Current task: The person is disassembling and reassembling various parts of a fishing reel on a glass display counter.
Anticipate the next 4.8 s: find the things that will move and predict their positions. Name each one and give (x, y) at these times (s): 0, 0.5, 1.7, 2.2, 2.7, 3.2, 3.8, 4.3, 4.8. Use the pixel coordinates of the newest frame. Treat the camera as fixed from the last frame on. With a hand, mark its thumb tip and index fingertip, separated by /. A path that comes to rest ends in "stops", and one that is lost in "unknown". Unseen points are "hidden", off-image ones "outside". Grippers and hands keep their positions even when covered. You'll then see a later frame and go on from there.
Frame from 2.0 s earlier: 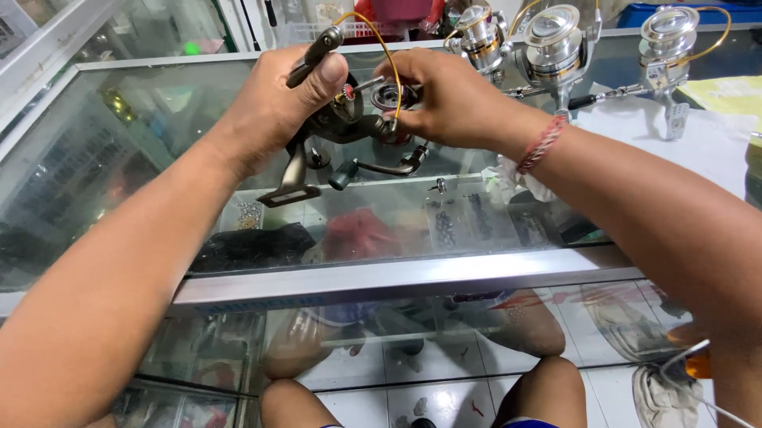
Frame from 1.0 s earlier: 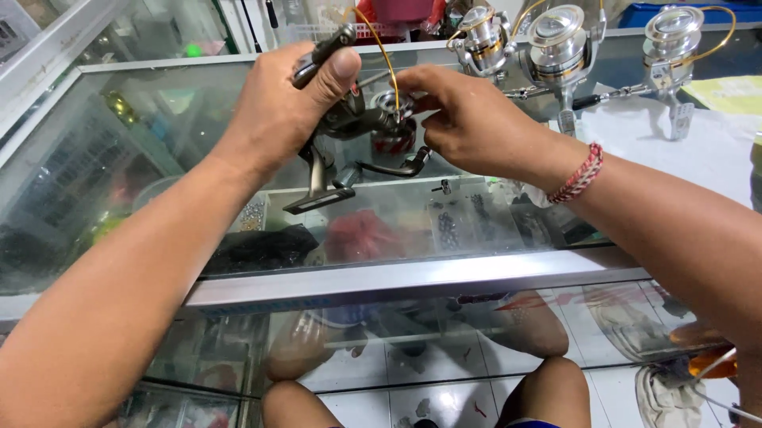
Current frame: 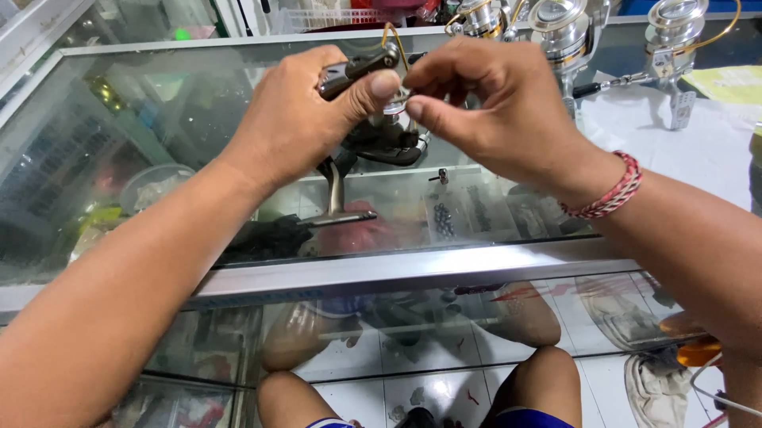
dark spinning reel body with gold bail: (357, 125) (341, 110) (369, 135) (367, 131) (371, 132) (332, 96) (344, 103) (345, 108) (354, 130)
small silver toothed washer: (407, 95) (403, 188) (399, 186) (399, 186) (399, 186) (399, 186) (400, 188) (403, 190) (432, 91)
crumpled white tissue: hidden hidden (422, 119) (432, 115) (449, 119) (513, 152) hidden hidden (510, 159)
left hand: (392, 82)/(345, 107) (363, 57)/(315, 89) (402, 98)/(352, 121) (409, 93)/(360, 122) (411, 110)/(352, 115) (353, 48)/(316, 76) (362, 59)/(323, 81) (370, 63)/(336, 91) (375, 76)/(337, 109)
right hand: (403, 102)/(406, 94) (406, 199)/(395, 192) (423, 118)/(404, 103) (411, 115)/(410, 102) (422, 116)/(446, 121) (501, 171)/(489, 161) (403, 195)/(400, 195) (415, 190)/(409, 197) (431, 102)/(421, 84)

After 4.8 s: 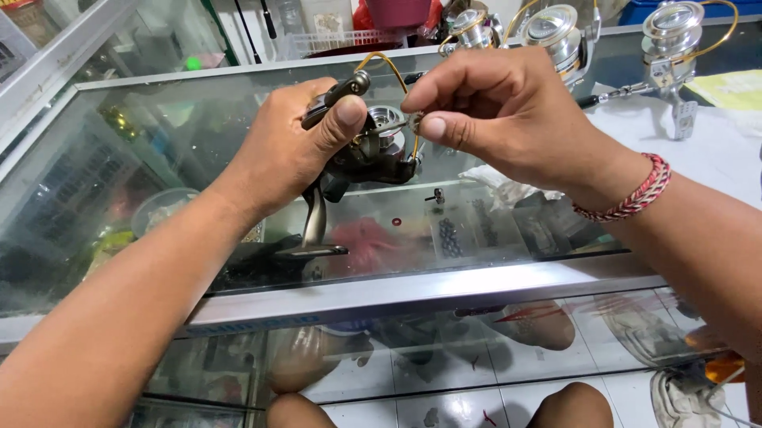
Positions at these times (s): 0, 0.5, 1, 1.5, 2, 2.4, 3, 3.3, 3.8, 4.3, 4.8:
dark spinning reel body with gold bail: (345, 157) (348, 160) (348, 161) (347, 159) (348, 161) (347, 163) (350, 177) (352, 181) (323, 138) (325, 141) (331, 142)
left hand: (361, 106)/(330, 136) (361, 109)/(338, 143) (362, 102)/(335, 143) (362, 98)/(341, 144) (365, 100)/(327, 139) (367, 103)/(321, 140) (377, 116)/(338, 153) (383, 129)/(336, 159) (332, 77)/(307, 121) (336, 81)/(301, 120) (346, 82)/(304, 123)
right hand: (421, 127)/(411, 110) (415, 134)/(407, 111) (408, 125)/(408, 111) (415, 121)/(409, 111) (418, 121)/(410, 114) (414, 127)/(405, 121) (395, 155)/(386, 148) (394, 165)/(384, 166) (408, 165)/(397, 157) (398, 225)/(406, 230) (415, 216)/(427, 226)

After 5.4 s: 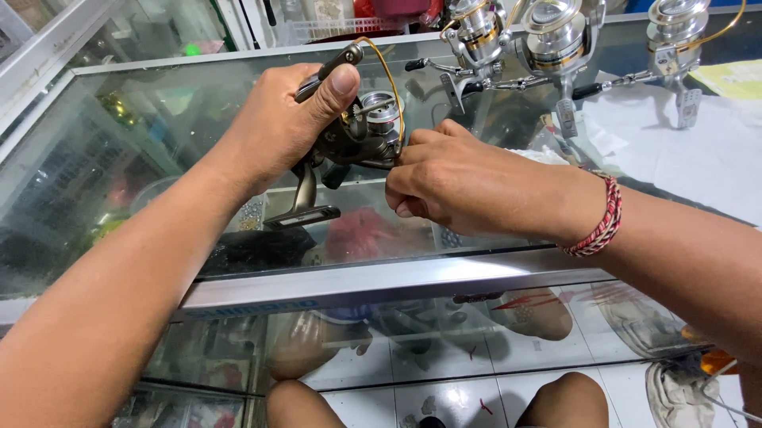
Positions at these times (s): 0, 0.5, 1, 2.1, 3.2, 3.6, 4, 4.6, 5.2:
dark spinning reel body with gold bail: (338, 134) (333, 127) (353, 156) (348, 152) (346, 151) (353, 143) (357, 138) (358, 137) (365, 138)
left hand: (353, 74)/(308, 113) (348, 65)/(303, 109) (376, 93)/(328, 130) (371, 92)/(326, 130) (368, 90)/(326, 132) (374, 106)/(327, 134) (382, 118)/(329, 127) (396, 143)/(328, 112) (397, 135)/(356, 128)
right hand: (418, 200)/(423, 216) (391, 198)/(412, 200) (433, 104)/(424, 108) (425, 111)/(425, 117) (423, 111)/(401, 112) (418, 112)/(401, 112) (410, 110)/(400, 110) (398, 125)/(404, 125) (395, 140)/(422, 141)

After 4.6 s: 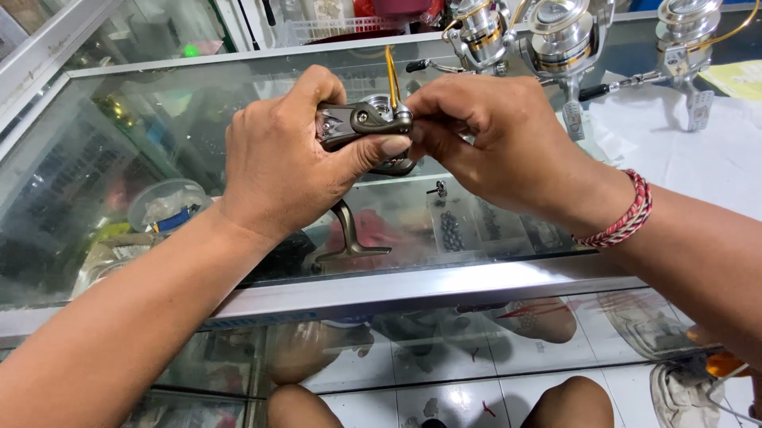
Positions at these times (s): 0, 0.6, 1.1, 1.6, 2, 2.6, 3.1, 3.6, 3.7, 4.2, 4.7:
dark spinning reel body with gold bail: (361, 140) (367, 141) (314, 117) (325, 127) (340, 137) (322, 125) (278, 86) (262, 74) (260, 70) (277, 90) (337, 129)
red and silver spool: (381, 111) (381, 111) (381, 111) (381, 111) (381, 111) (381, 111) (381, 111) (381, 111) (381, 111) (380, 113) (407, 57)
small red washer: hidden hidden (337, 91) (347, 105) (362, 119) (343, 103) (294, 57) (276, 48) (274, 46) (293, 63) (362, 103)
small metal screw cap: (438, 189) (438, 189) (438, 189) (437, 175) (428, 109) (426, 121) (435, 176) (438, 182) stops
left hand: (400, 147)/(329, 114) (402, 139)/(358, 130) (316, 39)/(273, 97) (335, 54)/(293, 111) (351, 75)/(308, 123) (327, 56)/(300, 111) (267, 11)/(233, 72) (247, 3)/(222, 63) (246, 3)/(218, 62) (266, 16)/(233, 76) (324, 45)/(291, 111)
right hand: (402, 128)/(408, 128) (398, 144)/(427, 145) (478, 115)/(484, 83) (443, 191)/(414, 182) (421, 124)/(416, 107) (424, 135)/(420, 123) (440, 194)/(427, 185) (406, 138)/(396, 103) (384, 132)/(370, 72) (393, 108)/(366, 57) (440, 11)/(408, 13)

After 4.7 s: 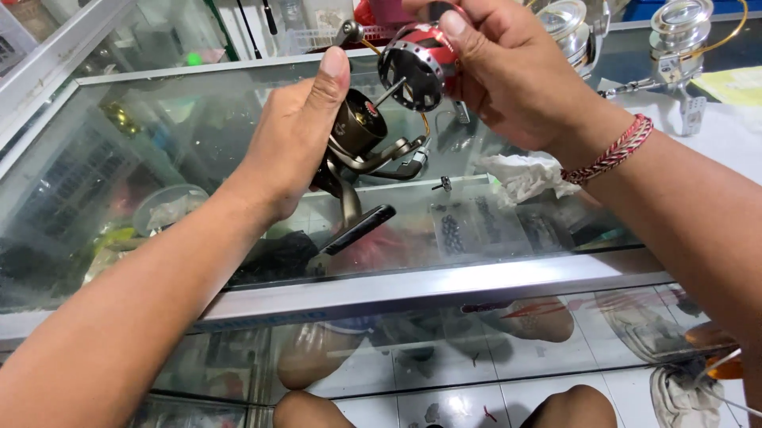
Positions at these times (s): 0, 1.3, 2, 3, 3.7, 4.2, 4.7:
dark spinning reel body with gold bail: (348, 133) (346, 139) (326, 135) (317, 148) (283, 128) (292, 132) (269, 120)
red and silver spool: (423, 65) (408, 83) (360, 85) (351, 117) (306, 94) (316, 103) (297, 89)
reel crank handle with dark grip: (396, 175) (396, 175) (396, 175) (396, 175) (396, 175) (382, 172) (370, 176)
left hand: (337, 54)/(302, 116) (338, 63)/(308, 120) (303, 50)/(298, 104) (320, 59)/(300, 111) (276, 48)/(257, 97) (283, 49)/(276, 99) (266, 42)/(298, 90)
right hand: (446, 22)/(415, 24) (424, 56)/(389, 32) (414, 106)/(375, 48) (403, 111)/(388, 68) (442, 191)/(438, 171) (437, 163)/(423, 157) (410, 185)/(404, 170)

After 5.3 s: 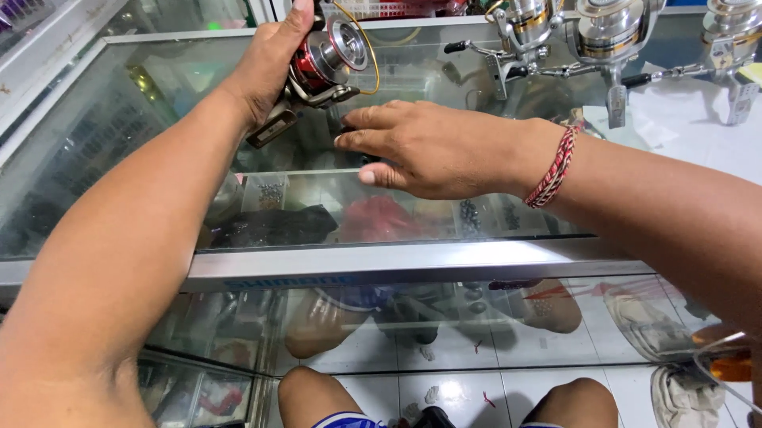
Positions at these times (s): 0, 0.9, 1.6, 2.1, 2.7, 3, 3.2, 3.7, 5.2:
dark spinning reel body with gold bail: (300, 89) (321, 97) (326, 103) (328, 103) (341, 109) (344, 114) (345, 117) (337, 120) (331, 126)
red and silver spool: (330, 57) (346, 69) (350, 74) (354, 75) (374, 76) (380, 81) (380, 85) (375, 91) (371, 94)
reel crank handle with dark grip: (423, 146) (445, 147) stops
black round drag knob: (348, 133) hidden (404, 127) (408, 131) (426, 52) (425, 64) (422, 74) (417, 78) (405, 90)
left hand: (306, 1)/(325, 56) (325, 15)/(291, 65) (334, 22)/(298, 71) (337, 24)/(301, 74) (353, 14)/(314, 72) (361, 18)/(326, 79) (362, 22)/(325, 81) (358, 24)/(323, 80) (364, 25)/(317, 80)
right hand: (361, 179)/(338, 142) (407, 131)/(383, 143) (408, 139)/(396, 134) (418, 139)/(402, 135) (430, 68)/(434, 35) (428, 82)/(420, 51) (429, 89)/(422, 61) (426, 91)/(423, 70) (416, 93)/(423, 74)

